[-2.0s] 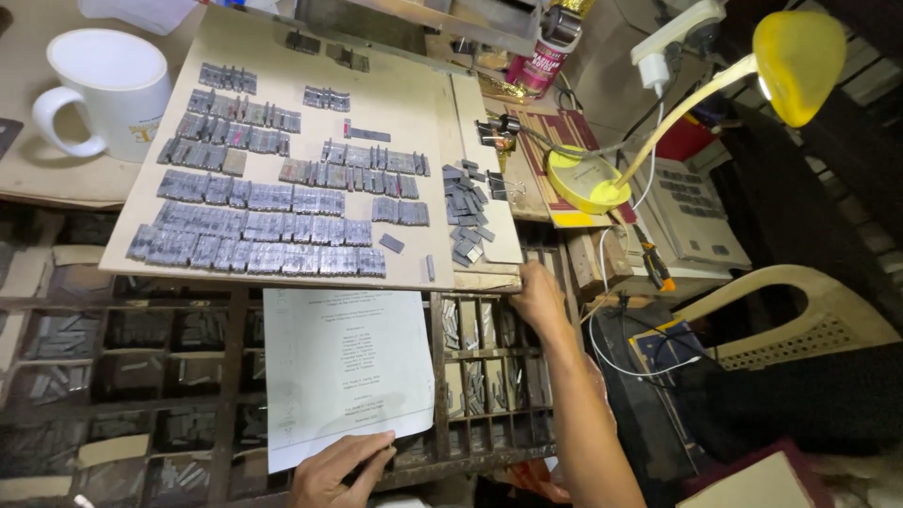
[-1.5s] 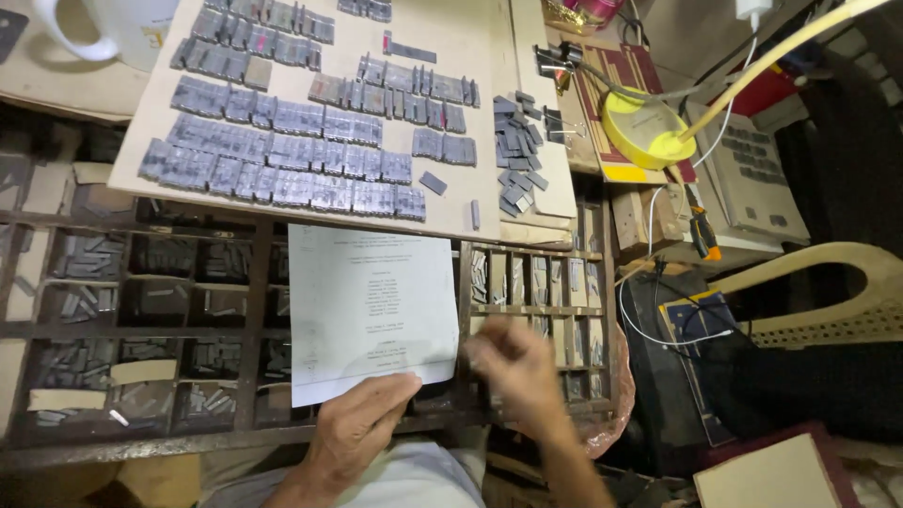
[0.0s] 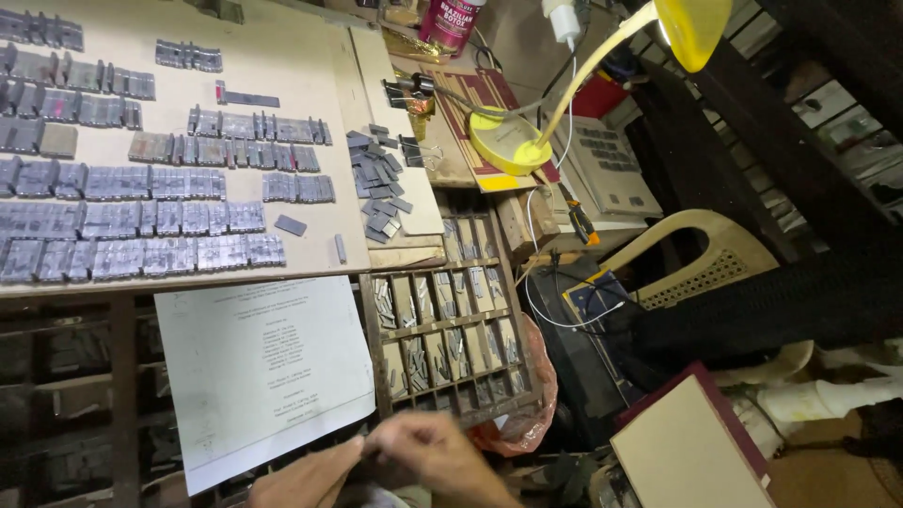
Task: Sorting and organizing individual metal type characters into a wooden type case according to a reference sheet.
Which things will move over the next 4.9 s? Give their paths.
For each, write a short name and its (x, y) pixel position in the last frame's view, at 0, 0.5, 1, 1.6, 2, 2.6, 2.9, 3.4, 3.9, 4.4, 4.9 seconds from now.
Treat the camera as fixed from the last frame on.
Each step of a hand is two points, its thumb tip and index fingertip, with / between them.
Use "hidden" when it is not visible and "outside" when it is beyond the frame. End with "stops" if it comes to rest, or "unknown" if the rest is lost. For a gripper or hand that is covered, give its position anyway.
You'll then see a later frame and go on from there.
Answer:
small metal type piece: hidden (498, 287) (502, 330) (500, 367) (380, 445) hidden hidden hidden hidden hidden hidden
small metal type piece: hidden hidden hidden hidden hidden hidden hidden hidden (433, 392) (412, 412) (411, 406)
left hand: (357, 471)/(366, 444) (334, 455)/(343, 433) (332, 460)/(341, 434) (338, 448)/(335, 425) (365, 474)/(361, 445) (327, 463)/(343, 440) (336, 466)/(339, 439) (337, 468)/(348, 445) (335, 460)/(344, 441) (335, 462)/(342, 437) (337, 460)/(342, 446)
right hand: (382, 432)/(369, 451) (498, 297)/(498, 279) (508, 334)/(507, 324) (513, 371)/(503, 362) (389, 445)/(377, 449) (395, 427)/(379, 428) (480, 348)/(472, 336) (448, 368)/(446, 345) (446, 400)/(432, 392) (421, 417)/(419, 401) (422, 406)/(419, 394)

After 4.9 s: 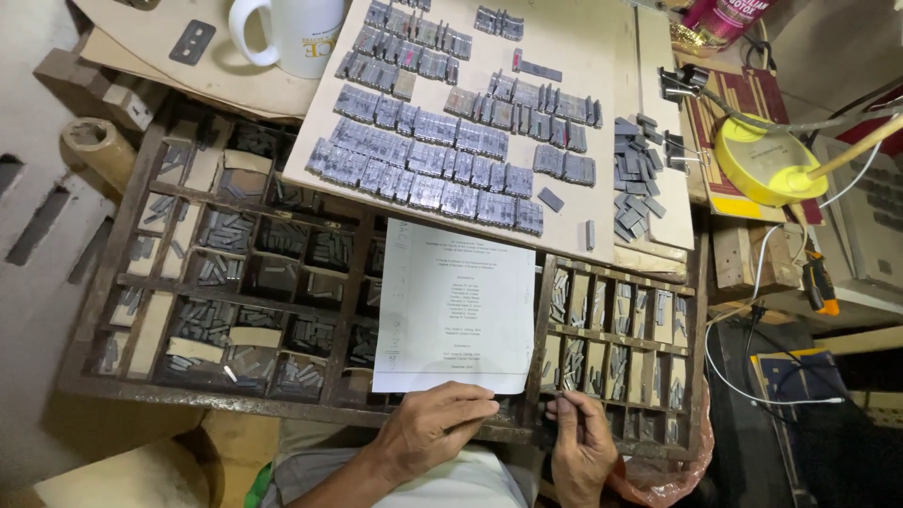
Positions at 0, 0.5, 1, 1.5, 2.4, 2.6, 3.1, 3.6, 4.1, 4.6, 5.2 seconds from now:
row of metal type pieces: hidden hidden (484, 408) (505, 426) hidden hidden hidden (547, 384) (559, 406) hidden hidden
small metal type piece: (553, 399) (553, 401) (556, 405) (516, 415) hidden hidden hidden hidden hidden hidden hidden
small metal type piece: hidden hidden hidden hidden hidden hidden (601, 322) (588, 375) (567, 393) hidden hidden
left hand: (485, 418)/(496, 408) (488, 416)/(496, 393) (489, 419)/(492, 393) (509, 440)/(512, 414) (487, 421)/(501, 406) (486, 419)/(501, 402) (483, 410)/(496, 393) (555, 394)/(571, 364) (565, 406)/(577, 389) (483, 404)/(501, 393) (480, 396)/(492, 379)
right hand: (564, 404)/(564, 391) (566, 408)/(560, 400) (566, 418)/(560, 405) (515, 423)/(514, 419) (594, 314)/(589, 288) (577, 315)/(577, 299) (609, 322)/(605, 320) (596, 381)/(598, 366) (574, 392)/(566, 389) (615, 324)/(612, 306) (648, 278)/(647, 255)

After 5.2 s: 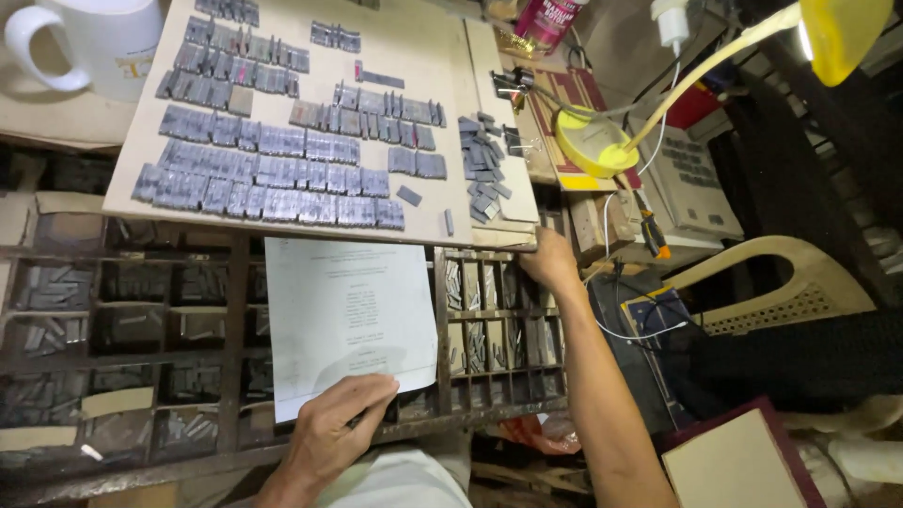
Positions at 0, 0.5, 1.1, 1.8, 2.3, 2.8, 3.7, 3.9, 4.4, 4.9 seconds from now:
row of metal type pieces: hidden hidden (469, 403) hidden hidden (412, 407) (425, 420) (423, 419) (416, 416) (410, 413)
small metal type piece: hidden (496, 366) (476, 396) hidden hidden hidden hidden hidden hidden hidden
small metal type piece: hidden hidden hidden hidden (482, 384) (465, 399) (435, 420) hidden hidden hidden
small metal type piece: hidden hidden hidden hidden hidden hidden hidden hidden (455, 383) (434, 408)
left hand: (389, 403)/(397, 384) (424, 411)/(429, 383) (465, 413)/(472, 388) (407, 427)/(432, 414) (418, 429)/(430, 413) (420, 417)/(420, 391) (423, 428)/(428, 400) (418, 423)/(427, 397) (414, 423)/(422, 404) (413, 419)/(409, 378)
right hand: (525, 260)/(521, 240) (503, 372)/(497, 366) (486, 395)/(474, 401) (503, 371)/(497, 345) (492, 388)/(486, 384) (476, 404)/(472, 392) (443, 424)/(430, 412) (470, 383)/(464, 369) (462, 387)/(459, 388) (444, 414)/(443, 399)

